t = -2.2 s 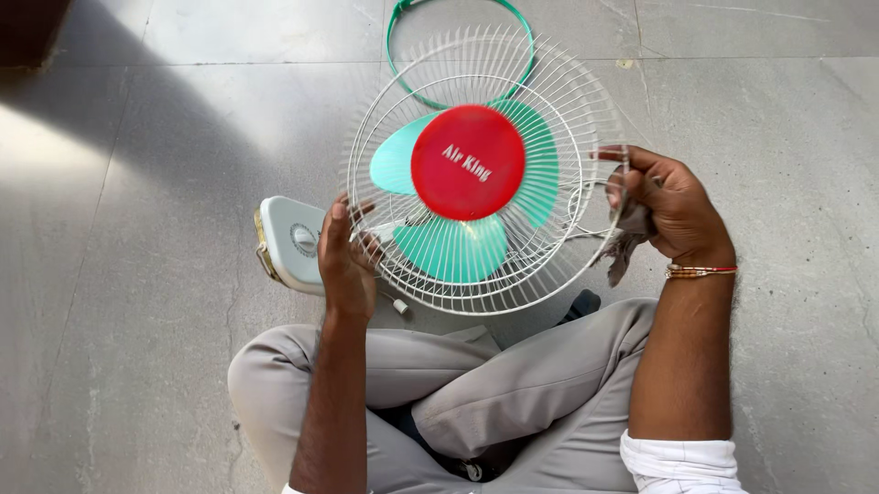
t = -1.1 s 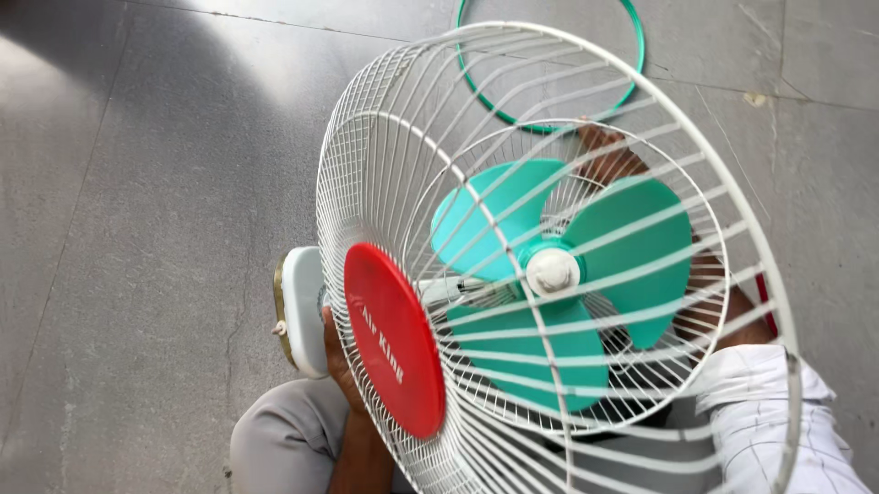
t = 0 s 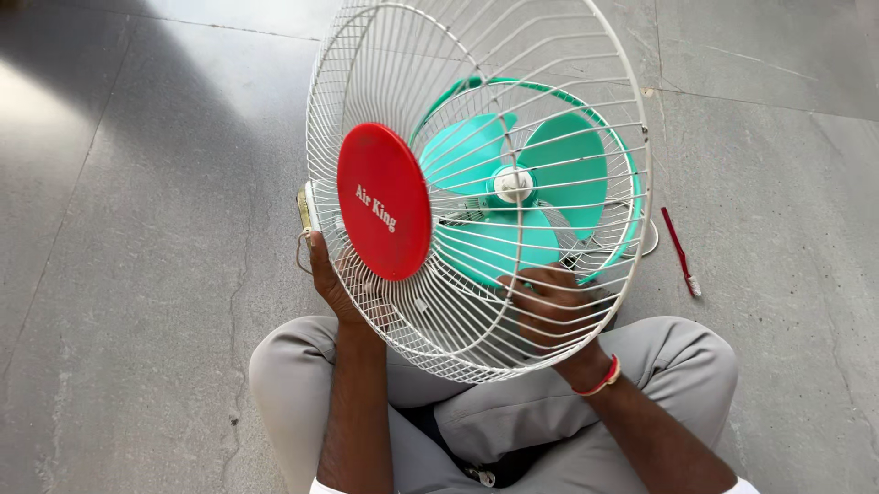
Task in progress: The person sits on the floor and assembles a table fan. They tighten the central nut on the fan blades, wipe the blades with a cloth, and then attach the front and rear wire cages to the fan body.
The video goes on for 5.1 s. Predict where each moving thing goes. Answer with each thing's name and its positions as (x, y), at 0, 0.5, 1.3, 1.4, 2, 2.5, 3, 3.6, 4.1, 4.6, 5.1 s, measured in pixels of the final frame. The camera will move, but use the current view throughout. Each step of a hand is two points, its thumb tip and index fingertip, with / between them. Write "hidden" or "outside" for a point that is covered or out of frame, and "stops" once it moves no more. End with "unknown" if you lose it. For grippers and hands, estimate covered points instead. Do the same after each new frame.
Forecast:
white wire front fan cage with red Air King badge: (437, 189) (492, 193) (700, 166) (698, 168) (539, 187) (518, 187) (520, 186) (519, 185) (516, 183) (510, 182) (508, 182)
green plastic cage ring: (526, 185) (487, 212) (464, 218) (472, 219) (479, 206) (492, 201) (495, 206) (508, 207) (512, 201) stops
left hand: (313, 238)/(364, 207) (355, 225)/(381, 246) (392, 175)/(376, 170) (392, 184)/(386, 180) (380, 176)/(388, 166) (396, 183)/(393, 162) (390, 183)/(392, 167) (390, 185)/(391, 166) (383, 183)/(398, 163) (376, 183)/(393, 161) (373, 179)/(398, 175)
right hand: (505, 305)/(500, 286) (639, 217)/(645, 211) (728, 216)/(728, 225) (729, 214)/(729, 221) (681, 186)/(663, 199) (652, 183)/(644, 186) (595, 164)/(574, 169) (627, 179)/(613, 185) (650, 159)/(619, 176) (642, 167)/(620, 169) (636, 169)/(626, 165)

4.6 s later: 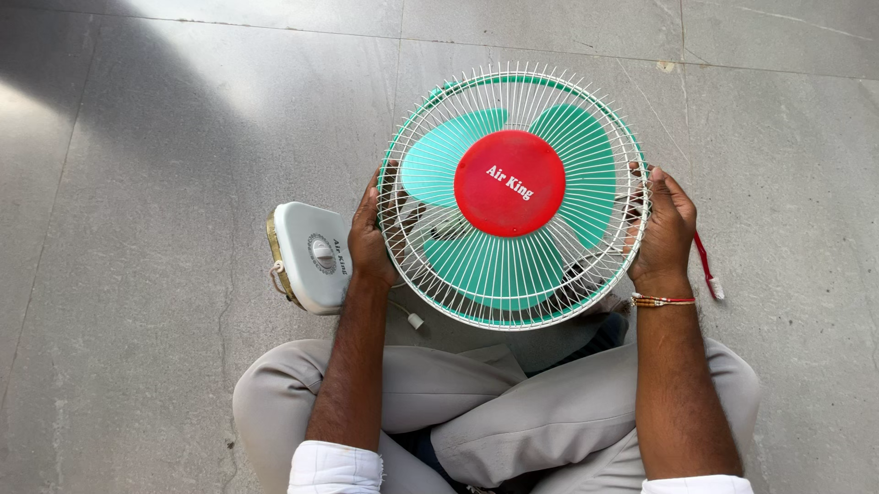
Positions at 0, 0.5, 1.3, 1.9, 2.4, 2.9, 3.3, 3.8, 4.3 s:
left hand: (368, 192)/(386, 165) (365, 189)/(392, 181) (369, 189)/(383, 179) (371, 190)/(384, 182) (377, 229)/(380, 211) (375, 231)/(385, 228) (411, 245)/(378, 225) (428, 248)/(368, 211) (434, 250)/(374, 208)
right hand: (658, 170)/(634, 170) (652, 171)/(641, 165) (654, 177)/(641, 159) (655, 173)/(640, 160) (655, 172)/(640, 164) (652, 174)/(637, 164) (664, 167)/(638, 163) (625, 214)/(622, 177) (632, 207)/(620, 184)

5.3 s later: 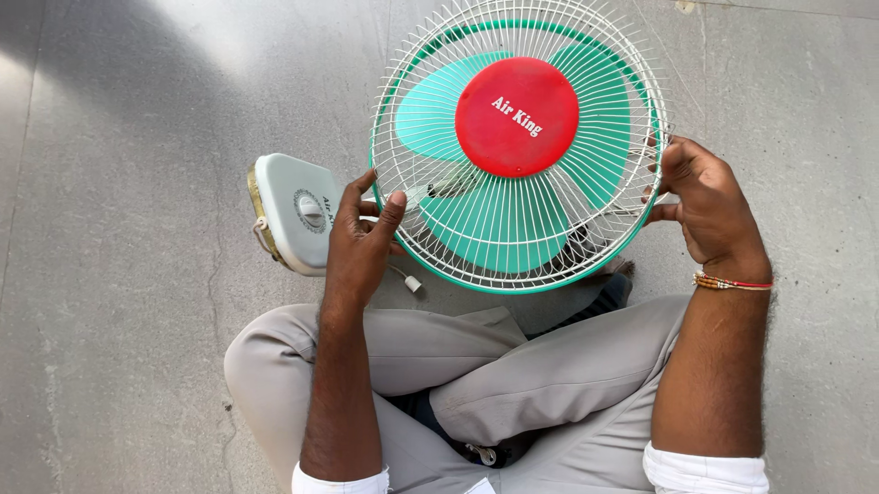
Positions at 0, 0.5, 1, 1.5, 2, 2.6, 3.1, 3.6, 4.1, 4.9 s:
white wire front fan cage with red Air King badge: (518, 125) (498, 129) (495, 111) (515, 121) (519, 125) (525, 135) (520, 137) (511, 126) (518, 131) (520, 140)
green plastic cage ring: (518, 156) (541, 163) (536, 158) (536, 158) (536, 162) (538, 173) (541, 159) stops
left hand: (400, 195)/(372, 174) (378, 183)/(358, 177) (369, 178)/(372, 164) (398, 207)/(365, 149) (398, 189)/(375, 163) (400, 196)/(360, 150) (394, 196)/(366, 147) (359, 172)/(379, 142) (376, 193)/(372, 135) (364, 192)/(373, 139)
right hand: (667, 145)/(638, 158) (650, 140)/(652, 140) (670, 129)/(652, 140) (669, 128)/(667, 120) (681, 123)/(661, 118) (691, 122)/(657, 130) (692, 117)/(663, 109) (673, 127)/(664, 108) (674, 133)/(663, 102) (677, 139)/(666, 106)

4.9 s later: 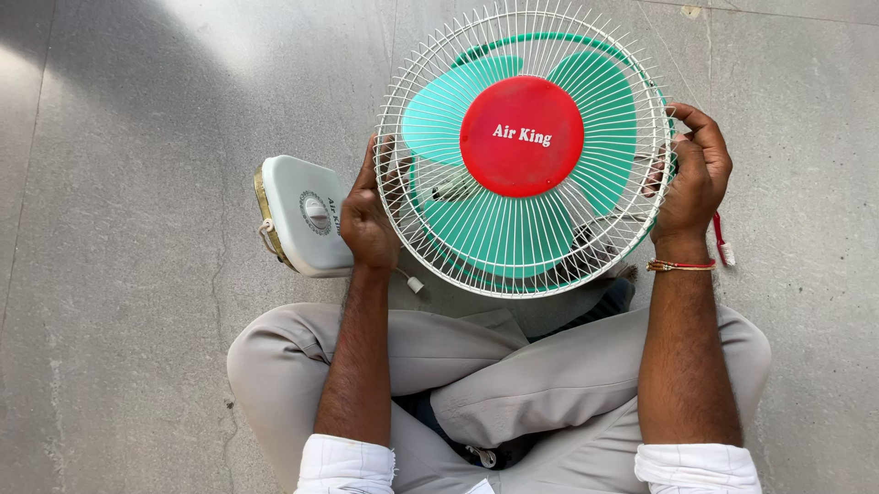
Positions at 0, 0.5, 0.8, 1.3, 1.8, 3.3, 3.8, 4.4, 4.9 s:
green plastic cage ring: (541, 156) (538, 156) (532, 157) (524, 153) (520, 153) stops
left hand: (365, 192)/(375, 139) (375, 173)/(397, 145) (372, 179)/(394, 141) (351, 165)/(374, 132) (358, 167)/(373, 137) (362, 181)/(369, 138) (363, 178)/(370, 143) (361, 176)/(370, 143) (366, 184)/(377, 159)
right hand: (680, 140)/(669, 107) (680, 137)/(667, 110) (679, 137)/(668, 110) (674, 134)/(661, 104) (674, 135)/(665, 102) (683, 124)/(659, 103) (677, 131)/(687, 100) (680, 122)/(664, 110) (677, 122)/(678, 113)

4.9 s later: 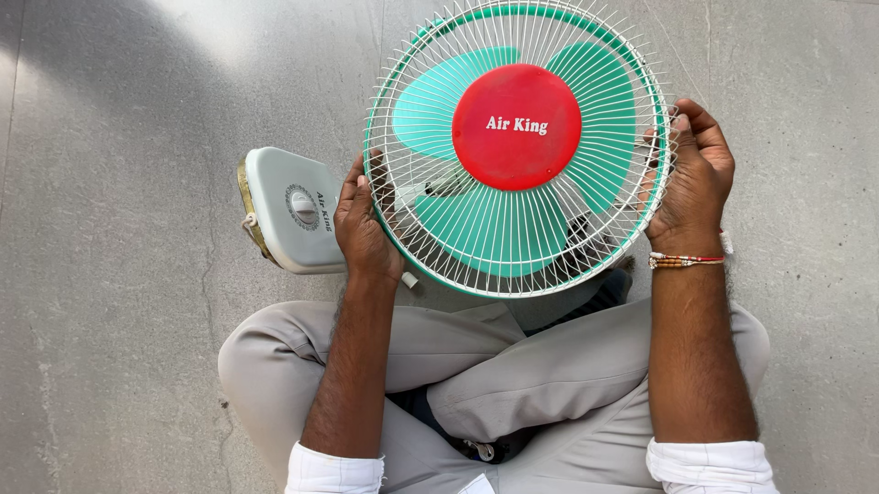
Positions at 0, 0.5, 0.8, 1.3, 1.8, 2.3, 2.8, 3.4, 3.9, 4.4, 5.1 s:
left hand: (359, 178)/(370, 152) (373, 200)/(372, 175) (397, 226)/(369, 183) (407, 230)/(367, 183) (433, 270)/(353, 183) (416, 259)/(362, 185) (374, 195)/(368, 170) (356, 140)/(386, 148) (361, 150)/(377, 146) (354, 158)/(375, 139) (359, 158)/(383, 142)
right hand: (679, 114)/(681, 104) (683, 116)/(655, 120) (684, 116)/(652, 120) (677, 118)/(651, 116) (676, 116)/(660, 118) (678, 118)/(656, 124) (680, 113)/(659, 119) (678, 112)/(661, 122) (682, 121)/(659, 127) (666, 130)/(654, 114) (680, 114)/(653, 122)

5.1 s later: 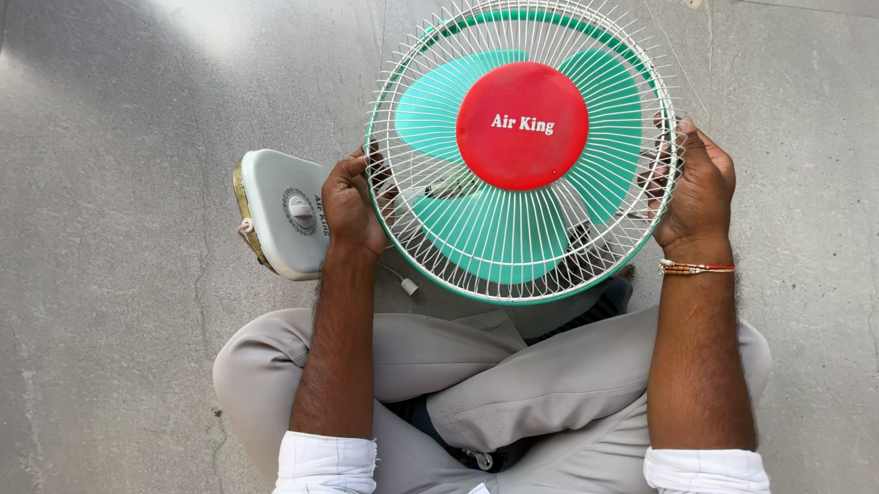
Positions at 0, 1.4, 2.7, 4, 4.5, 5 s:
white wire front fan cage with red Air King badge: (522, 133) (523, 135) (509, 147) (481, 169) stops
green plastic cage ring: (521, 156) (521, 149) (521, 155) (506, 166) (519, 155) (512, 151)
left hand: (357, 158)/(382, 142) (351, 98)/(392, 113) outside/(466, 4) (547, 6)/(523, 15) outside/(535, 0) (348, 161)/(364, 150)
right hand: (688, 118)/(659, 125) (687, 118)/(660, 102) (677, 122)/(659, 102) (659, 137)/(648, 109) (660, 123)/(653, 109) (658, 116)/(655, 92)

